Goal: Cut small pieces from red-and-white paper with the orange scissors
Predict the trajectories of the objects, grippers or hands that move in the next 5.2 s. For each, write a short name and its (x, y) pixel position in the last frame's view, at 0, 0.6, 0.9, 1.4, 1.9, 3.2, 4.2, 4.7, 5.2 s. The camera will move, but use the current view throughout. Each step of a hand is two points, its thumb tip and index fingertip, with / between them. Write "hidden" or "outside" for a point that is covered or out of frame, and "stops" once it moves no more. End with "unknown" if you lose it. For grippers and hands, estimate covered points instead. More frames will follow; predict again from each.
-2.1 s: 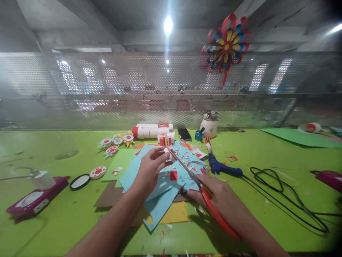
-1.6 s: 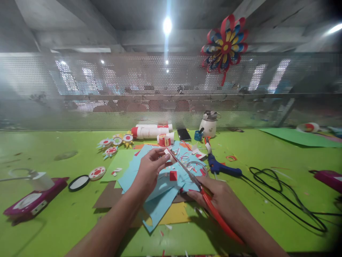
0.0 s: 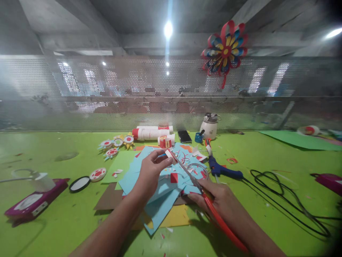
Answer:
orange-handled scissors: (204, 192) (203, 191) (203, 192) (203, 192) (203, 192) (203, 191) (209, 183) (207, 180) (204, 177)
red-and-white paper cup base: (169, 156) (170, 156) (170, 156) (170, 156) (170, 155) (171, 155) (173, 155) (163, 154) (165, 157)
left hand: (173, 158)/(172, 151) (174, 160)/(171, 151) (174, 159)/(172, 151) (175, 160)/(171, 151) (174, 159)/(170, 149) (177, 159)/(170, 150) (178, 161)/(172, 151) (159, 150)/(164, 149) (164, 153)/(168, 149)
right hand: (191, 194)/(192, 192) (191, 194)/(193, 193) (190, 193)/(192, 192) (191, 193)/(193, 193) (190, 193)/(191, 192) (190, 194)/(190, 190) (198, 182)/(198, 179) (203, 180)/(200, 172) (199, 175)/(199, 169)

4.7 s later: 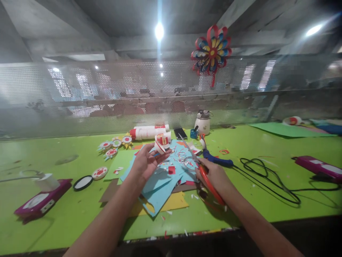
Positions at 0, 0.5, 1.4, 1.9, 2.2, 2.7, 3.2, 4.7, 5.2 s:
orange-handled scissors: (201, 168) (198, 166) (198, 143) (188, 153) (194, 150) (200, 147) (200, 152) (199, 161) (199, 162)
red-and-white paper cup base: (160, 147) (162, 150) (166, 156) (170, 151) (161, 150) (156, 153) (158, 151) (158, 150) (158, 141)
left hand: (157, 144)/(161, 143) (160, 146)/(164, 142) (163, 150)/(174, 149) (166, 146)/(173, 143) (160, 146)/(163, 144) (157, 148)/(161, 146) (159, 146)/(163, 145) (156, 145)/(160, 145) (157, 143)/(158, 134)
right hand: (197, 169)/(194, 162) (193, 165)/(194, 159) (188, 145)/(186, 139) (177, 160)/(177, 147) (186, 155)/(184, 143) (194, 153)/(191, 141) (194, 155)/(191, 145) (191, 164)/(189, 165) (195, 165)/(197, 174)

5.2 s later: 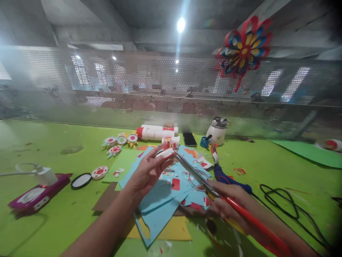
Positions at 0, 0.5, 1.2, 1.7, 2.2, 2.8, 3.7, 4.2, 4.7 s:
orange-handled scissors: (216, 194) (213, 196) (208, 189) (206, 193) (205, 203) (204, 207) stops
red-and-white paper cup base: (166, 153) (167, 157) (166, 157) (167, 162) (163, 166) (162, 170) stops
left hand: (165, 156)/(167, 144) (163, 156)/(171, 153) (163, 153)/(174, 154) (164, 151)/(174, 157) (166, 154)/(169, 164) (168, 156)/(172, 167) stops
right hand: (211, 199)/(211, 209) (202, 199)/(199, 205) (203, 190)/(209, 209) (202, 191)/(210, 208) (194, 211)/(196, 211) (194, 218)/(195, 213) (194, 218)/(192, 206) (194, 216)/(190, 200) (193, 215)/(190, 199)

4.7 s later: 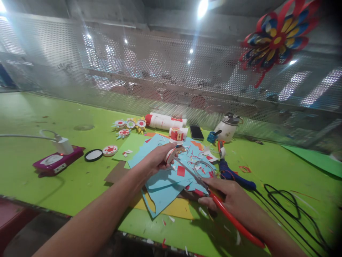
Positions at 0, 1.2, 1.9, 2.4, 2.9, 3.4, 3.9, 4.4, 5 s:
orange-handled scissors: (209, 191) (209, 192) (217, 188) (222, 190) (225, 191) (223, 188) hidden hidden (221, 191)
red-and-white paper cup base: (171, 156) (171, 155) (181, 144) (179, 142) (178, 142) (177, 145) stops
left hand: (178, 143)/(179, 155) (180, 143)/(179, 154) (180, 146)/(184, 138) (182, 150)/(187, 139) (176, 149)/(185, 138) (175, 153)/(186, 141) (175, 156)/(186, 140) stops
right hand: (198, 198)/(195, 185) (198, 199)/(196, 190) (206, 191)/(205, 193) (211, 195)/(209, 199) (223, 200)/(214, 205) (227, 197)/(219, 212) unknown

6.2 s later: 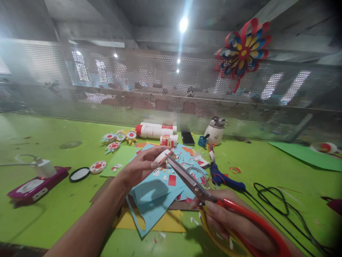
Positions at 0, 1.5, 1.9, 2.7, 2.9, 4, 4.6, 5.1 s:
orange-handled scissors: (205, 196) (204, 201) (202, 200) (203, 198) (203, 199) (204, 199) (204, 202) (204, 206)
left hand: (157, 168)/(169, 150) (169, 166)/(169, 142) (170, 165)/(169, 142) (172, 165)/(171, 144) (173, 165)/(171, 145) (173, 164)/(171, 144) (159, 154)/(168, 149) (160, 156)/(171, 162)
right hand: (209, 206)/(199, 213) (192, 202)/(190, 203) (191, 202)/(187, 199) (193, 198)/(192, 200) (193, 197)/(190, 198) (196, 201)/(193, 205) unknown

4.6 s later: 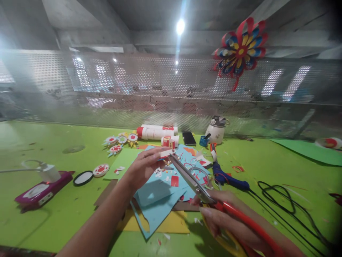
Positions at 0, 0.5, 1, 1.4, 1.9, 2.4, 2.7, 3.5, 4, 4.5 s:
orange-handled scissors: (207, 203) (207, 206) (206, 205) (206, 206) (206, 206) (206, 206) (206, 206) (211, 207) (209, 213) (208, 204)
red-and-white paper cup base: (167, 153) (164, 164) (163, 167) (163, 168) (163, 168) (162, 168) (163, 167) (164, 163) (161, 160) (161, 157)
left hand: (160, 156)/(170, 150) (161, 157)/(173, 163) (162, 158)/(169, 165) (162, 158)/(167, 167) (161, 159)/(168, 167) (162, 158)/(167, 168) (162, 158)/(167, 167) (164, 155)/(168, 163) (160, 151)/(165, 158) (157, 152)/(167, 153)

